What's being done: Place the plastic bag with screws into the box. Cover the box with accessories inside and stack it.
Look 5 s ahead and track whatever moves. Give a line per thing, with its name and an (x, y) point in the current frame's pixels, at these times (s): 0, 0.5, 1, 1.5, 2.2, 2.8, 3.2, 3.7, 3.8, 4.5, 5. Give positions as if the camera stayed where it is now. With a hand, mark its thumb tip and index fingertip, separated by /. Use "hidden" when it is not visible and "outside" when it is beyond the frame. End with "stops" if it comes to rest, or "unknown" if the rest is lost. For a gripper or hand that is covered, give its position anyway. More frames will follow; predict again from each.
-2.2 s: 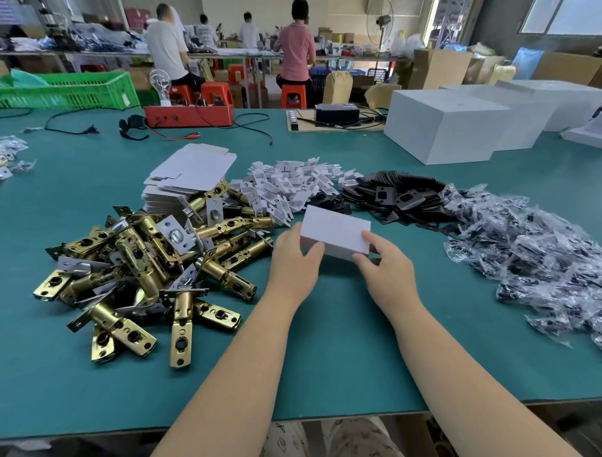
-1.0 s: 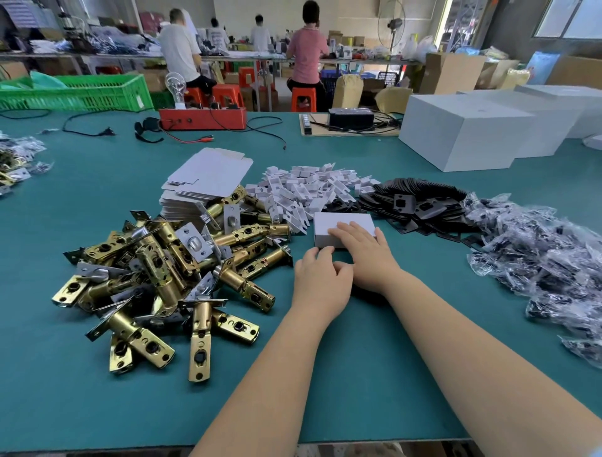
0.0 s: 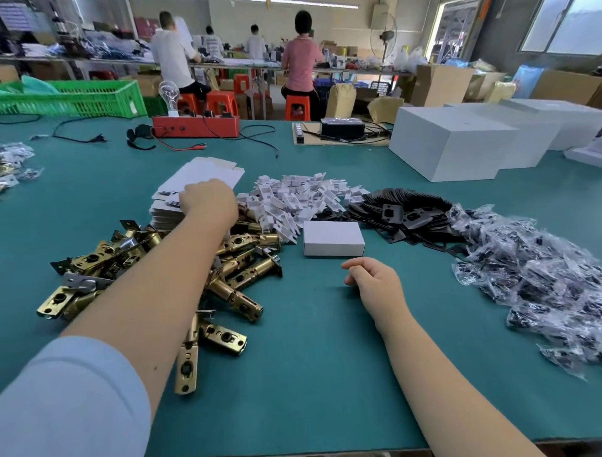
white folding carton with flaps: (202, 177) (277, 136) (368, 243) (351, 243) (352, 252) (352, 274) (361, 288) (360, 275) (361, 276) (367, 291) (360, 290)
left hand: (215, 205)/(210, 193) (244, 165)/(249, 161) (340, 281)/(335, 249) (335, 282)/(336, 261) (332, 264)/(333, 290) (331, 239)/(331, 259) (345, 252)/(334, 279) (343, 245)/(349, 223) (343, 247)/(347, 225) (344, 261)/(361, 244) (351, 256)/(369, 251)
right hand: (355, 269)/(341, 268) (354, 266)/(343, 261) (384, 251)/(372, 243) (353, 257)/(373, 228) (363, 245)/(366, 270) (368, 257)/(374, 282) (386, 253)/(388, 279) (369, 258)/(381, 230) (371, 259)/(378, 230) (371, 262)/(372, 250) (379, 248)/(356, 253)

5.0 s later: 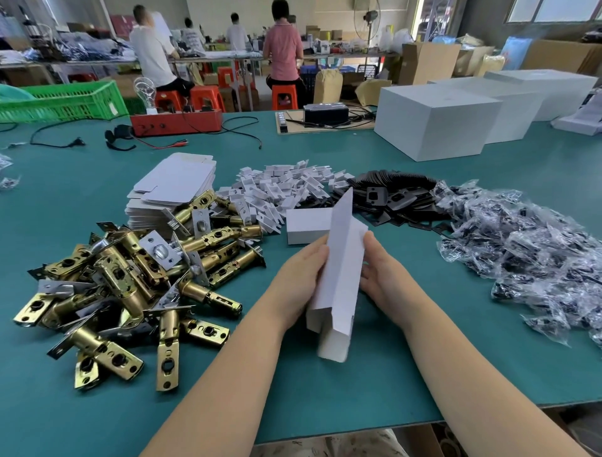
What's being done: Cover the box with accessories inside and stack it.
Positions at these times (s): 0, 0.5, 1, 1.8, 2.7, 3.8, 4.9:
white folding carton with flaps: (339, 273) (344, 279) (341, 309) (362, 307) (325, 238) (356, 243) (364, 239)
left hand: (330, 240)/(349, 234) (322, 246)/(315, 231) (325, 252)/(338, 265) (330, 254)/(339, 263) (269, 220)/(283, 228) (315, 275)/(324, 221) (325, 245)/(319, 240)
right hand: (358, 231)/(335, 238) (350, 245)/(348, 238) (341, 265)/(330, 259) (353, 244)/(345, 259) (363, 252)/(364, 250) (373, 236)/(378, 232) (378, 231)/(384, 221)

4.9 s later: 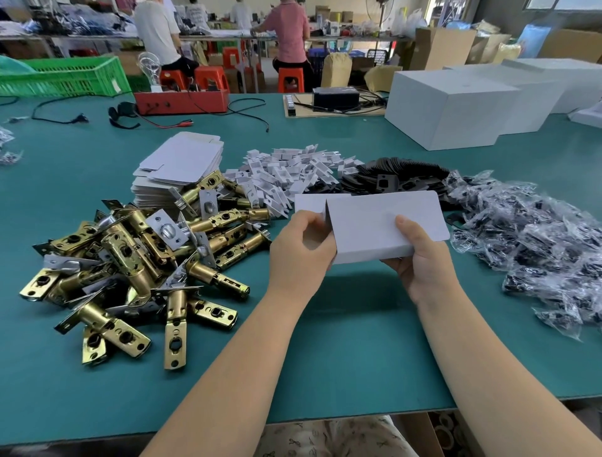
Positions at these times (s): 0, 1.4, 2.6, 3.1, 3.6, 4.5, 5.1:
white folding carton with flaps: (376, 226) (356, 224) (357, 226) (368, 237) (368, 233) (349, 250) (368, 250)
left hand: (336, 231)/(331, 225) (296, 201)/(309, 189) (311, 204)/(332, 198) (371, 262)/(361, 204) (350, 233)/(353, 204) (317, 204)/(333, 208) (360, 229)/(332, 184)
right hand: (392, 219)/(397, 209) (364, 235)/(368, 220) (361, 240)/(357, 225) (383, 223)/(365, 227) (376, 225)/(362, 229) (353, 235)/(378, 217) (370, 223)/(356, 217)

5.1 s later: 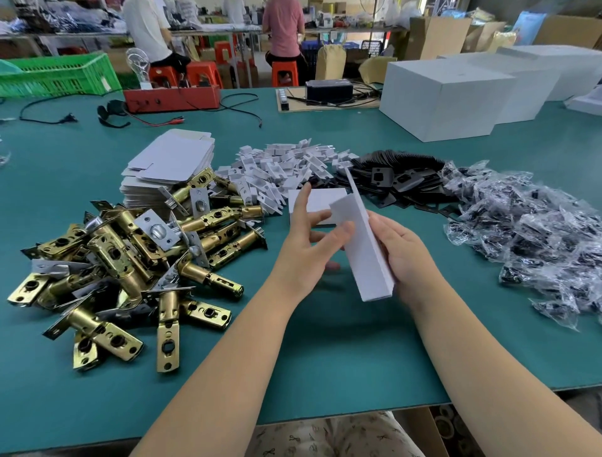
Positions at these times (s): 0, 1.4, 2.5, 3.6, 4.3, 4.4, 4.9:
white folding carton with flaps: (362, 245) (354, 232) (343, 240) (343, 233) (330, 238) stops
brass door latch: (211, 279) (211, 279) (211, 279) (234, 283) (316, 159) (332, 163) (337, 193)
left hand: (352, 224)/(323, 179) (364, 244)/(333, 192) (336, 221)/(328, 199) (238, 273)/(250, 268) (295, 118)/(301, 113) (315, 128)/(323, 123) (327, 173)/(330, 165)
right hand: (363, 217)/(349, 212) (365, 224)/(365, 234) (352, 236)/(364, 199) (351, 231)/(369, 196) (340, 238)/(357, 201) stops

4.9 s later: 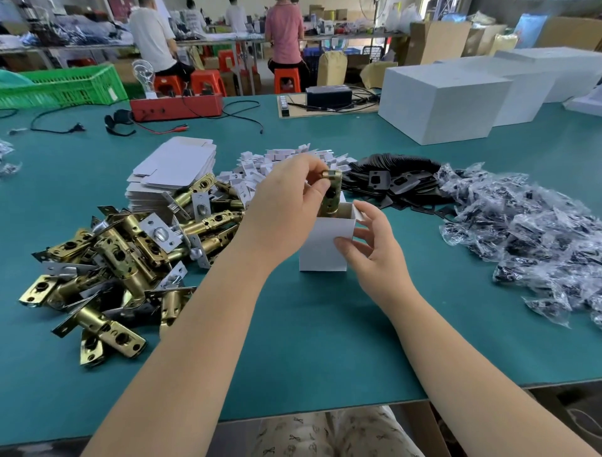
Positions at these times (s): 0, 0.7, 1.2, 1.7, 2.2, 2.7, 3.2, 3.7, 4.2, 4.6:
white folding carton with flaps: (326, 240) (338, 231) (338, 230) (337, 232) (337, 238) (338, 230) (338, 229) (338, 228) (337, 228) (336, 233)
brass door latch: (330, 195) (330, 209) (330, 209) (330, 209) (330, 209) (330, 209) (332, 207) (332, 207) (330, 205) hidden
small white plastic insert: hidden hidden hidden (349, 178) (351, 208) hidden hidden hidden hidden hidden
black strike plate: hidden hidden hidden hidden hidden hidden hidden (403, 180) (390, 164) (335, 188)
left hand: (320, 176)/(324, 168) (253, 195)/(248, 190) (262, 192)/(257, 192) (337, 165)/(340, 167) (342, 188)/(358, 198) (341, 222)/(331, 177) (337, 218)/(328, 189) (335, 220)/(327, 191) (334, 220)/(325, 189) (334, 222)/(323, 188)
right hand: (336, 236)/(352, 204) (351, 233)/(365, 202) (350, 231)/(364, 200) (349, 231)/(362, 198) (351, 232)/(365, 199) (365, 222)/(363, 198) (384, 213)/(378, 203) (397, 183)/(426, 173) (383, 163)/(380, 157) (334, 173)/(321, 171)

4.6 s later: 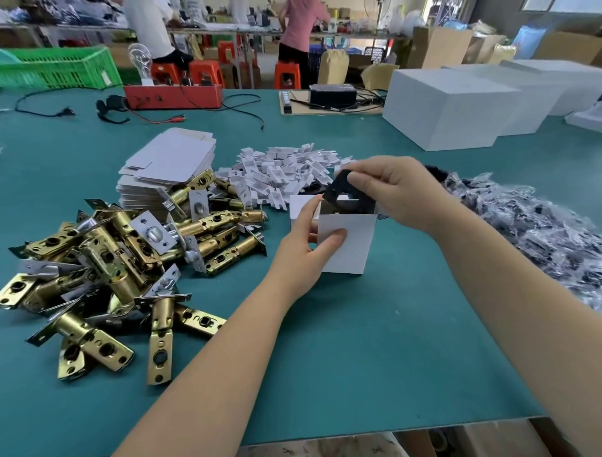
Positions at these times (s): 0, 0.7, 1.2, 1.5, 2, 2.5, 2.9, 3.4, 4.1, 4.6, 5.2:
small plastic bag of screws: hidden hidden hidden (443, 240) (423, 245) (407, 207) (365, 201) hidden hidden hidden hidden
left hand: (342, 229)/(334, 192) (338, 231)/(325, 195) (337, 230)/(325, 193) (339, 230)/(328, 194) (341, 230)/(331, 193) (341, 230)/(334, 194) (341, 231)/(332, 192) (341, 235)/(332, 198) (334, 227)/(316, 186) (326, 222)/(325, 192) (331, 204)/(341, 194)
right hand: (347, 177)/(332, 175) (348, 219)/(341, 209) (442, 243)/(453, 226) (448, 250)/(448, 242) (432, 249)/(427, 235) (417, 209)/(406, 203) (364, 191)/(361, 193) (348, 199)/(364, 235) (362, 186)/(357, 208) (385, 222)/(372, 205) (371, 200)/(364, 189)

